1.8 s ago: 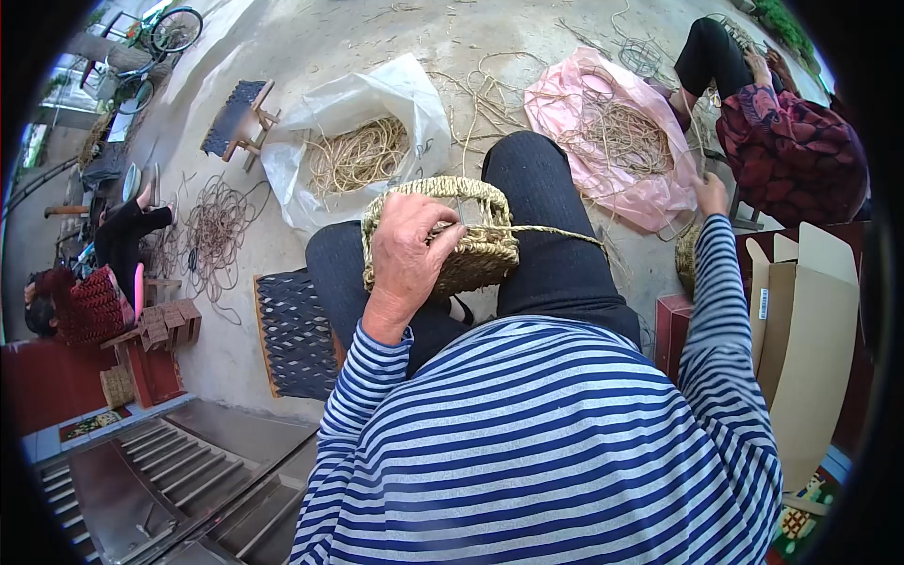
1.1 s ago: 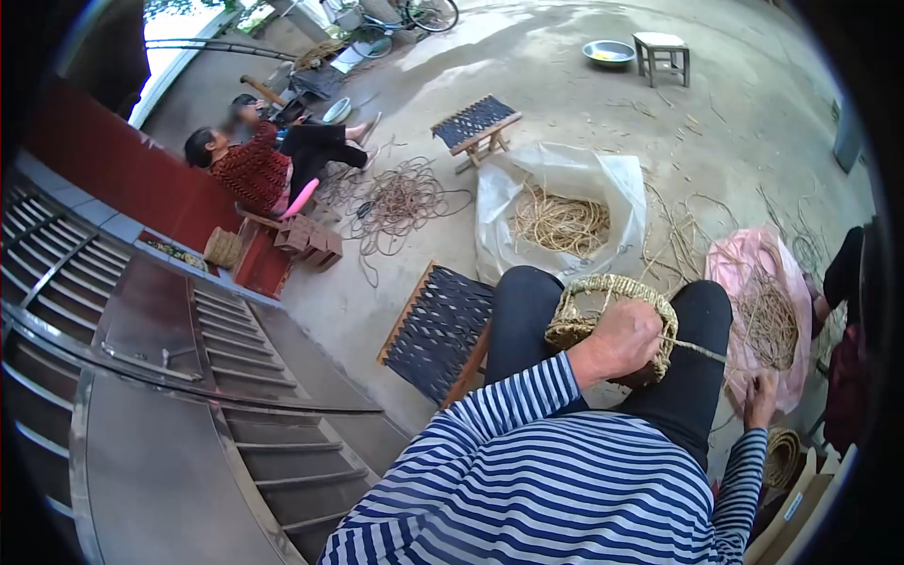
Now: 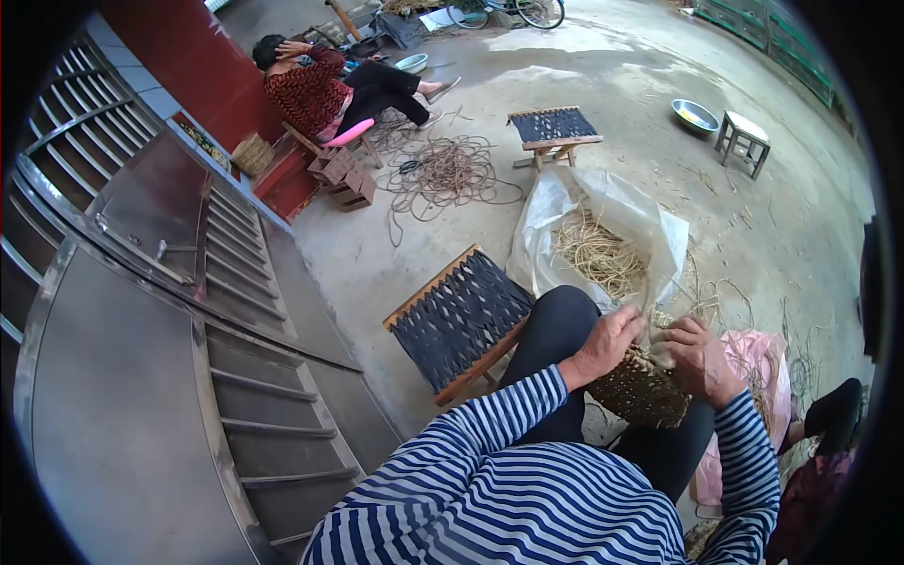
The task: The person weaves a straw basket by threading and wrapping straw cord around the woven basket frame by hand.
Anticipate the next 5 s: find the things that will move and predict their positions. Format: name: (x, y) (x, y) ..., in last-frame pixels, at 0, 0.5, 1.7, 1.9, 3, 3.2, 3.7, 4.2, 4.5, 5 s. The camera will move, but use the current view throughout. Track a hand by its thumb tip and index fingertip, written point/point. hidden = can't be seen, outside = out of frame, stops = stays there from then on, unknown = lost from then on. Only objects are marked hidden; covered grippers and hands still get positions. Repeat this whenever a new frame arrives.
woven straw basket: (640, 373) (638, 370) (646, 369) (648, 364) (658, 359) (658, 361) (666, 369) (667, 371) (678, 374) (678, 371)
twisted straw cord: (648, 294) (644, 283) (621, 236) (608, 240) (720, 404) (716, 431) (701, 393) (726, 413) (712, 396) (706, 390)
left hand: (643, 321)/(638, 325) (642, 323)/(638, 323) (644, 320)/(642, 318) (640, 320)/(638, 323) (640, 319)/(643, 321) (645, 325)/(647, 326) (649, 358)/(646, 339) (654, 350)/(647, 334) (678, 392)/(690, 358) (677, 391)/(685, 367)
right hand: (670, 362)/(656, 349) (660, 357)/(663, 349) (688, 391)/(694, 383) (691, 382)/(692, 366) (752, 458)/(754, 450) (743, 513)/(745, 511) (702, 405)/(712, 387) (761, 458)/(754, 462) (731, 409)/(736, 395) (744, 403)/(741, 403)

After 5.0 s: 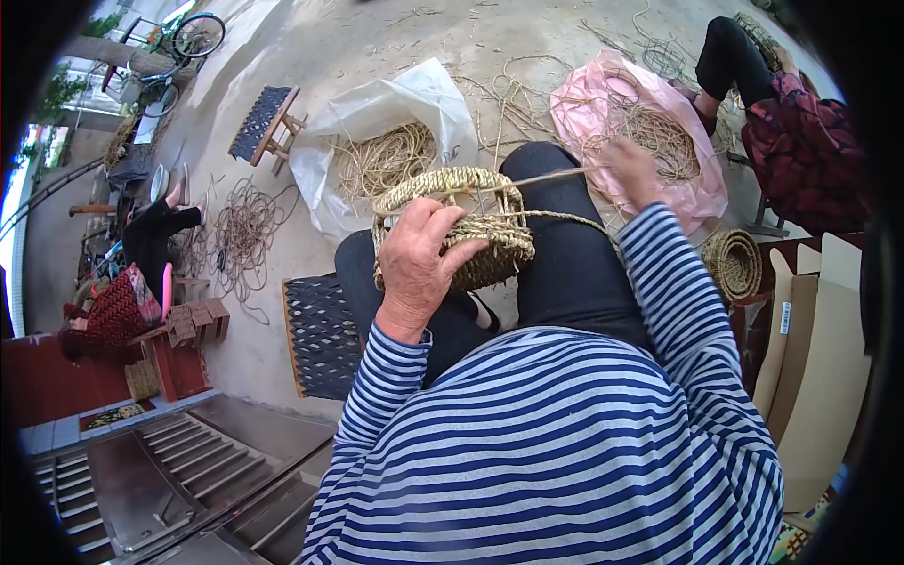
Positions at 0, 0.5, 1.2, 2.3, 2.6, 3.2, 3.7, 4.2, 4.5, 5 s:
woven straw basket: (456, 227) (455, 224) (432, 235) (425, 254) (424, 254) (466, 228) (462, 226) (454, 238) stops
twisted straw cord: (554, 177) (499, 145) (568, 194) (517, 203) (533, 191) (527, 211) (570, 207) (495, 72) (384, 376) (283, 311)
left hand: (480, 242)/(459, 216) (477, 238)/(457, 211) (478, 236)/(452, 210) (477, 244)/(447, 218) (476, 244)/(448, 219) (493, 246)/(480, 203) (482, 207)/(477, 201) (388, 228)/(392, 221) (381, 231)/(389, 228) (387, 224)/(395, 223)
right hand: (606, 148)/(606, 150) (507, 177)/(503, 153) (641, 163)/(643, 145) (538, 189)/(528, 174) (550, 179)/(569, 181) (554, 220)/(546, 195) (632, 218)/(636, 212) (627, 41)/(619, 33) (425, 206)/(406, 203) (429, 226)/(437, 217)

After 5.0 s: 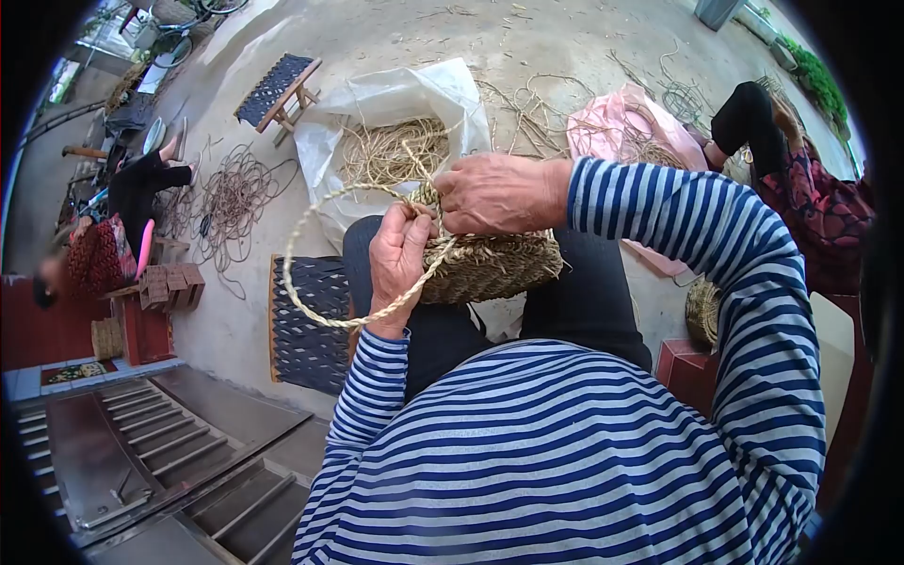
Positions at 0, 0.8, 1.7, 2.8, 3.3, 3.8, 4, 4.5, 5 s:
woven straw basket: (484, 240) (490, 240) (483, 238) (454, 260) (460, 258) (451, 259) (454, 259) (456, 257) (496, 242)
twisted straw cord: (292, 290) (597, 232) (572, 214) (555, 215) (572, 189) (578, 180) (581, 189) (582, 228) (583, 247)
left hand: (424, 215)/(429, 216) (447, 230)/(449, 218) (518, 242)/(509, 221) (513, 251)/(494, 231) (520, 248)/(498, 231) (516, 249)/(491, 231) (520, 247)/(498, 229) (513, 247)/(493, 231) (506, 219)/(499, 218)
right hand: (464, 225)/(473, 218) (654, 234)/(650, 203) (599, 186)/(595, 159) (561, 193)/(582, 204) (614, 185)/(613, 175) (704, 186)/(688, 189) (690, 209)/(694, 202) (615, 170)/(617, 173) (603, 261)/(586, 259)

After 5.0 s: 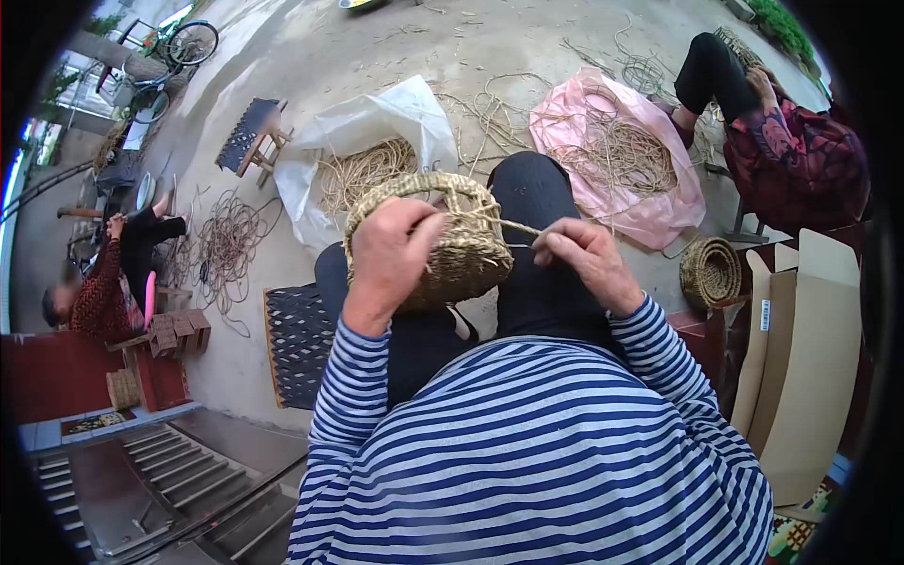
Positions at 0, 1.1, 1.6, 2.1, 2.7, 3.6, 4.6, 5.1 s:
twisted straw cord: (523, 229) (455, 155) (467, 160) (441, 154) (479, 114) (271, 205) (476, 183) (542, 235)
left hand: (437, 216)/(432, 217) (433, 238)/(424, 214) (441, 239)/(434, 235) (363, 217)/(364, 215) (365, 210)/(368, 210) (361, 211)/(374, 208) (446, 216)/(431, 196) (445, 216)/(441, 205)
right hand: (549, 239)/(534, 241) (473, 212)/(474, 201) (494, 198)/(494, 188) (515, 140)/(512, 136) (488, 80)/(479, 72) (430, 208)/(423, 203) (544, 165)/(510, 179) (664, 179)/(668, 174)

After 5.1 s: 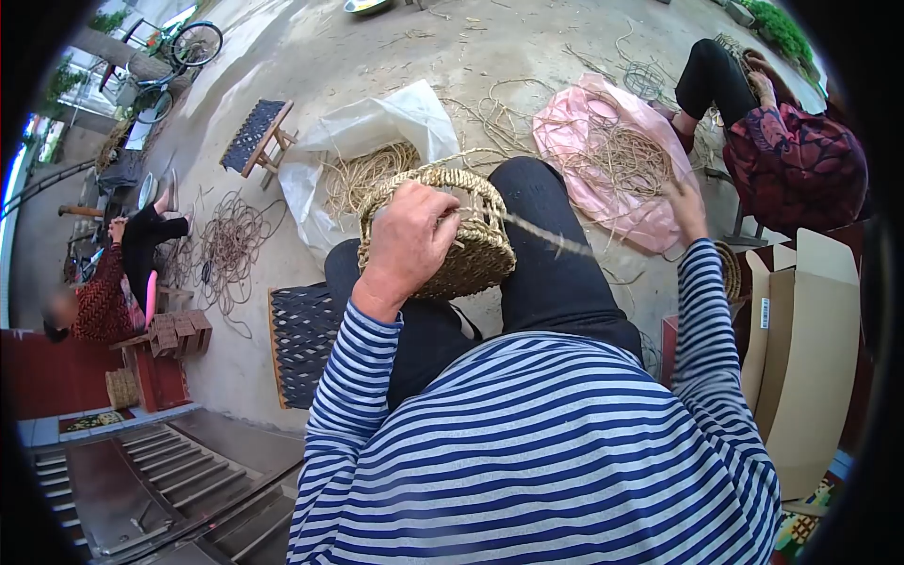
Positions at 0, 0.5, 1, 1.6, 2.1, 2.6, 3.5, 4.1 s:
twisted straw cord: (548, 236) (539, 196) (393, 247) (428, 197) (527, 200) (543, 227) (479, 185) (444, 168)
left hand: (457, 215)/(453, 204) (398, 216)/(404, 217) (372, 234)/(380, 231) (371, 228)/(380, 221) (400, 233)/(395, 225) (450, 244)/(434, 219) (418, 222)/(416, 222) (374, 218)/(383, 213)
right hand: (665, 182)/(669, 178) (590, 200)/(588, 194) (426, 226)/(407, 228) (473, 166)/(463, 163) (582, 195)/(569, 166) (572, 140)/(567, 146) (528, 200)/(525, 180) (464, 146)/(448, 135)

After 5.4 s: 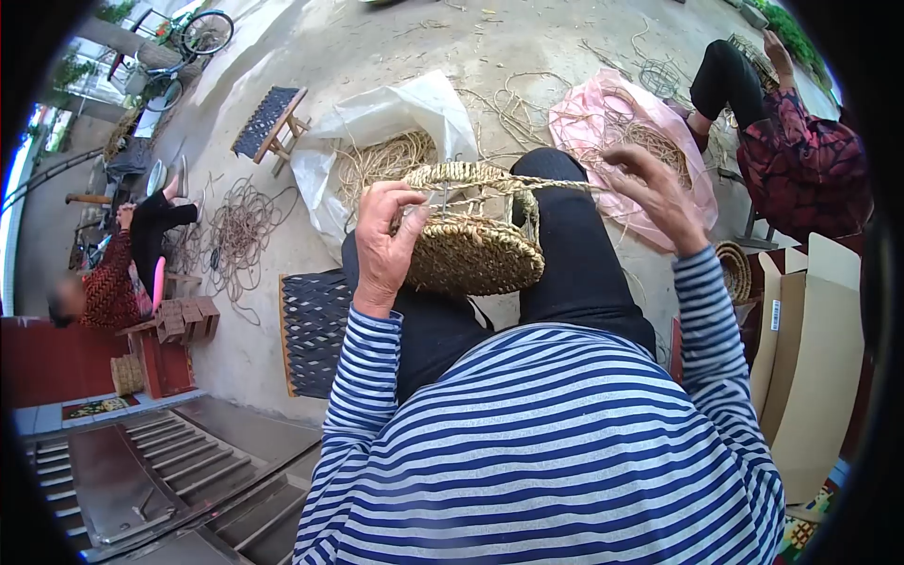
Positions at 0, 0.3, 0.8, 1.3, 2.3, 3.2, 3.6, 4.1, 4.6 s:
twisted straw cord: (557, 184) (511, 193) (588, 213) (530, 194) (445, 192) (430, 183) (568, 214) (512, 197) (570, 224)
left hand: (430, 211)/(417, 201) (470, 223)/(447, 193) (482, 225)/(470, 195) (485, 234)/(475, 209) (415, 228)/(423, 226) (412, 221)/(419, 214) (423, 230)/(430, 223) (500, 234)/(489, 210) (500, 220)/(489, 220)
right hand: (613, 178)/(607, 156) (522, 186)/(538, 201) (703, 225)/(699, 226) (552, 215)/(545, 179) (477, 228)/(447, 224) (477, 210)/(463, 201) (630, 229)/(625, 225) (529, 196)/(537, 193) (628, 226)/(626, 229)

